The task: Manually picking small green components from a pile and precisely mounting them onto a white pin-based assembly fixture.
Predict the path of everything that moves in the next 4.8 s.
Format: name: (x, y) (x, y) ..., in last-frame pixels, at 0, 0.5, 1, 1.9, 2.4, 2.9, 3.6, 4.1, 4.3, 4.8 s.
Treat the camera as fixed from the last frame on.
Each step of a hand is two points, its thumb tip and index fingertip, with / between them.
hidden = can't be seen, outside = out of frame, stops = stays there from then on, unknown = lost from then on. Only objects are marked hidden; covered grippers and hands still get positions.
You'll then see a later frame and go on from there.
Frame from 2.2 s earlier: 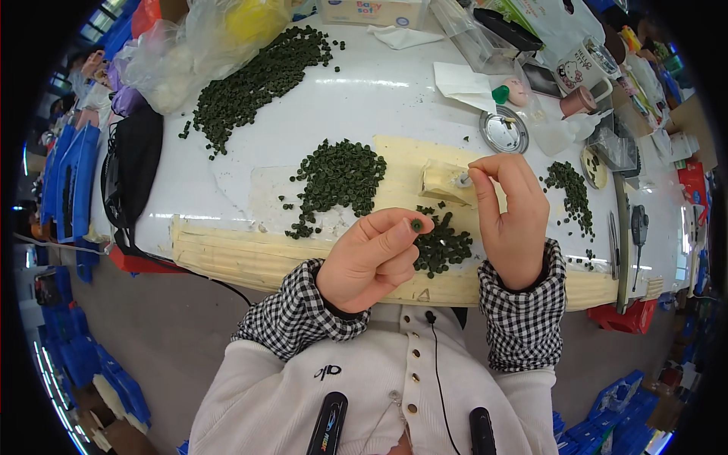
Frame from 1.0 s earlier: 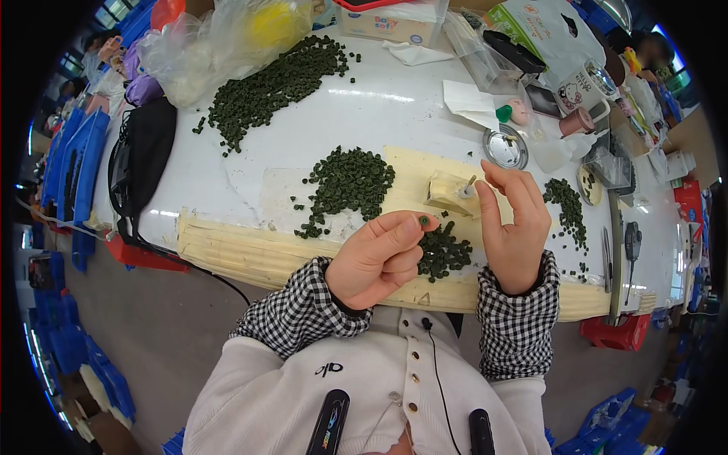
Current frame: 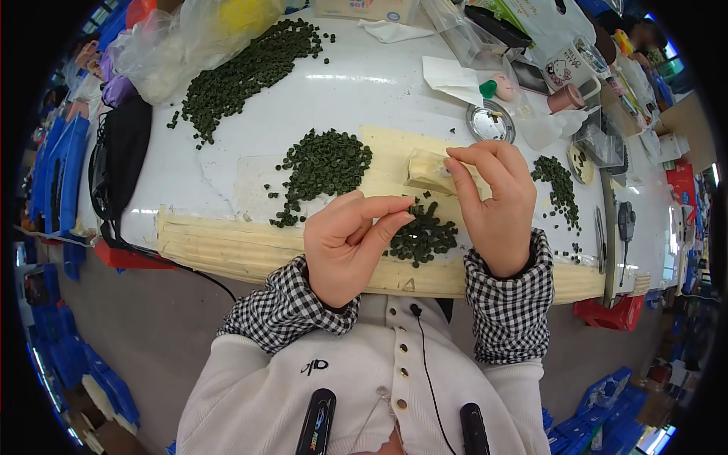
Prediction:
needle applicator with tan handle: (449, 163) (455, 203) (447, 202) (451, 159) stops
left hand: (401, 218)/(404, 199) (404, 221)/(409, 201) (404, 221)/(409, 201) (400, 218)/(406, 199) (399, 221)/(403, 203) (405, 228)/(416, 190) (403, 226)/(417, 190) (402, 227)/(410, 202) stops
right hand: (458, 164)/(463, 153) (463, 195)/(462, 187) (451, 196)/(451, 190) (467, 172)/(471, 155) (428, 240)/(424, 207) (429, 236)/(427, 202) (431, 233)/(427, 202) (431, 239)/(424, 210) stops

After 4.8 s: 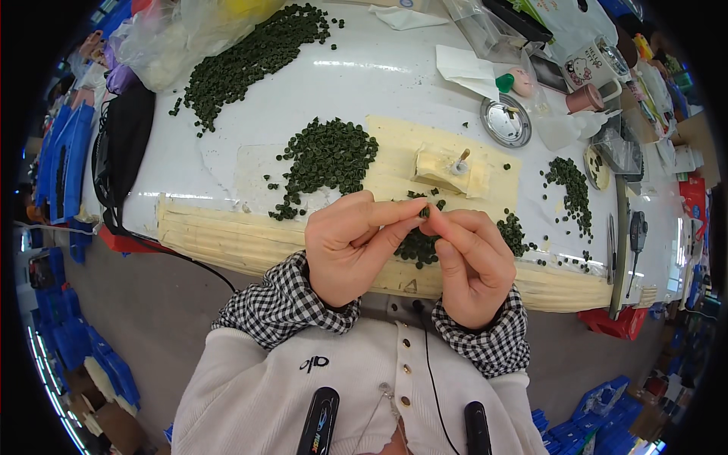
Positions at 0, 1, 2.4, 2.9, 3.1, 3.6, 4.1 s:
small green disc insert: hidden hidden hidden (468, 236) (451, 234) (442, 227) hidden
left hand: (406, 223)/(418, 199) (343, 171)/(364, 154) (385, 200)/(409, 205) (412, 213)/(437, 206) (416, 229)/(437, 211) (423, 233)/(430, 220) (414, 215)/(424, 208)
right hand: (436, 240)/(431, 209) (511, 209)/(517, 210) (527, 198)/(530, 187) (471, 245)/(474, 230) (455, 245)/(456, 228) (443, 239)/(450, 222) (438, 238)/(440, 216)

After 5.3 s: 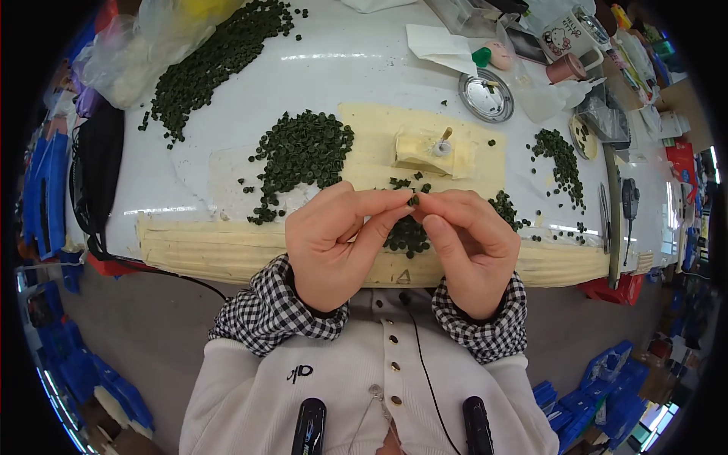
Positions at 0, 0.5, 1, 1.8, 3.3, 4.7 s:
needle applicator with tan handle: (446, 135) (446, 135) (446, 135) (446, 135) (446, 135) (439, 180)
right hand: (424, 223)/(423, 198) (427, 226)/(425, 201) (426, 224)/(424, 199) (431, 215)/(435, 201) (424, 224)/(424, 202) (465, 165)/(452, 156)

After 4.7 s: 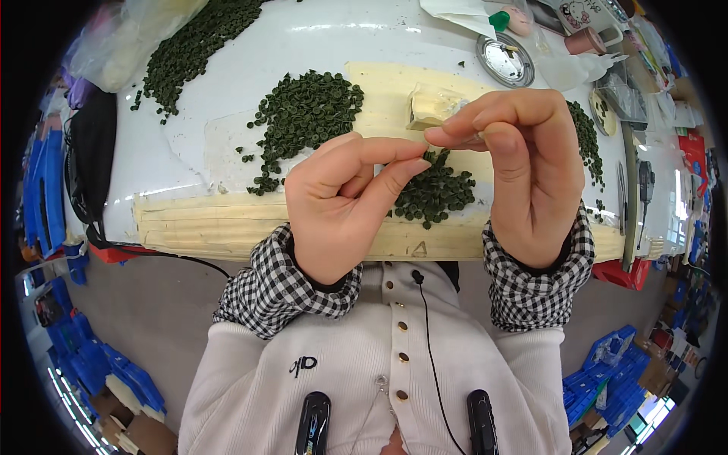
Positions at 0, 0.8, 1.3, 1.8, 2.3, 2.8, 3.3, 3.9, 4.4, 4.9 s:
needle applicator with tan handle: (469, 140) (502, 101) (463, 97) stops
left hand: (409, 172)/(410, 144) (409, 171)/(410, 146) (407, 167)/(409, 144) (407, 171)/(412, 148) (416, 177)/(418, 154) (415, 176)/(416, 151) (415, 178)/(420, 155) (410, 184)/(416, 161) (411, 182)/(413, 157) (410, 181)/(414, 155)
right hand: (499, 124)/(481, 115) (527, 91)/(526, 88) (495, 114)/(498, 93) (448, 194)/(439, 154) (453, 196)/(441, 158) (454, 194)/(441, 157) (448, 199)/(439, 163) stops

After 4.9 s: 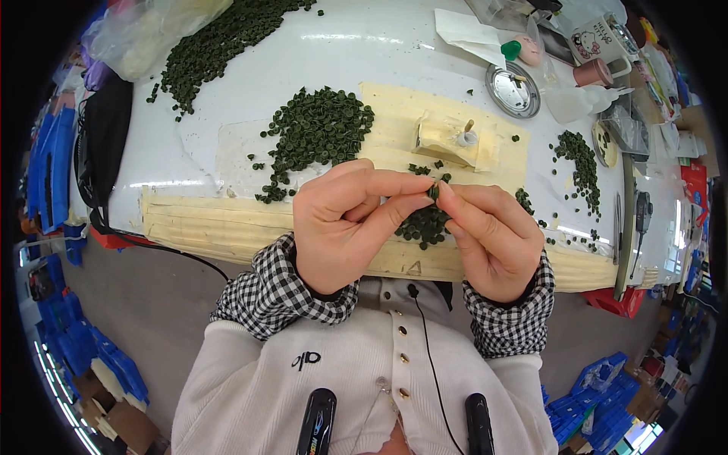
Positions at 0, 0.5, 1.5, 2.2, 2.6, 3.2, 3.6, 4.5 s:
small green round component: hidden hidden (388, 166) (425, 188) (432, 194) stops
left hand: (411, 203)/(418, 180) (414, 208)/(415, 191) (369, 156)/(405, 150) (405, 187)/(428, 176) (412, 196)/(429, 184) stops
right hand: (446, 221)/(441, 186) (522, 195)/(525, 169) (534, 182)/(542, 184) (465, 218)/(464, 192) (463, 214)/(460, 188) (459, 205)/(463, 188) stops

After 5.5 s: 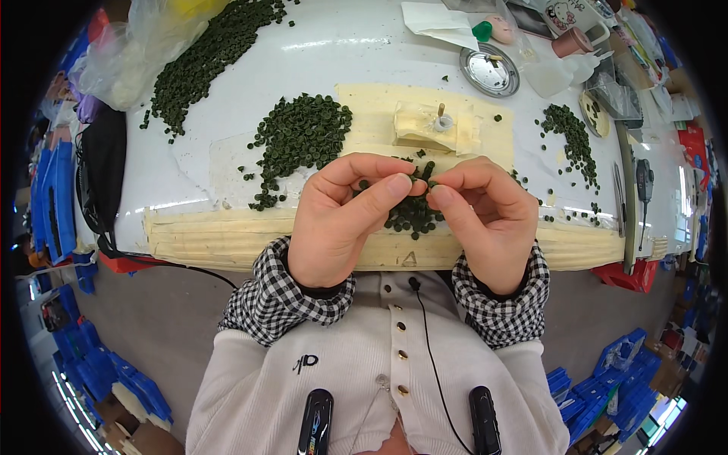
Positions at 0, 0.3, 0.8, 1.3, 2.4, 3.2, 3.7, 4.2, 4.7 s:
needle applicator with tan handle: (441, 111) (441, 111) (441, 111) (441, 111) (441, 111) (441, 111) (473, 142) (442, 155) (482, 110)
small green round component: (412, 177) (413, 180) (423, 190) (421, 186) (420, 181) (412, 176) stops
left hand: (397, 186)/(405, 164) (404, 192)/(408, 168) (405, 209)/(405, 187) (406, 203)/(407, 182) (408, 194)/(410, 172) (391, 191)/(394, 173) stops
right hand: (437, 196)/(436, 182) (436, 196)/(436, 182) (437, 197)/(437, 182) (437, 204)/(434, 182) (435, 208)/(427, 179) (473, 124)/(476, 100) (487, 130)/(488, 120) (449, 148)/(444, 140) (492, 111)/(487, 107)

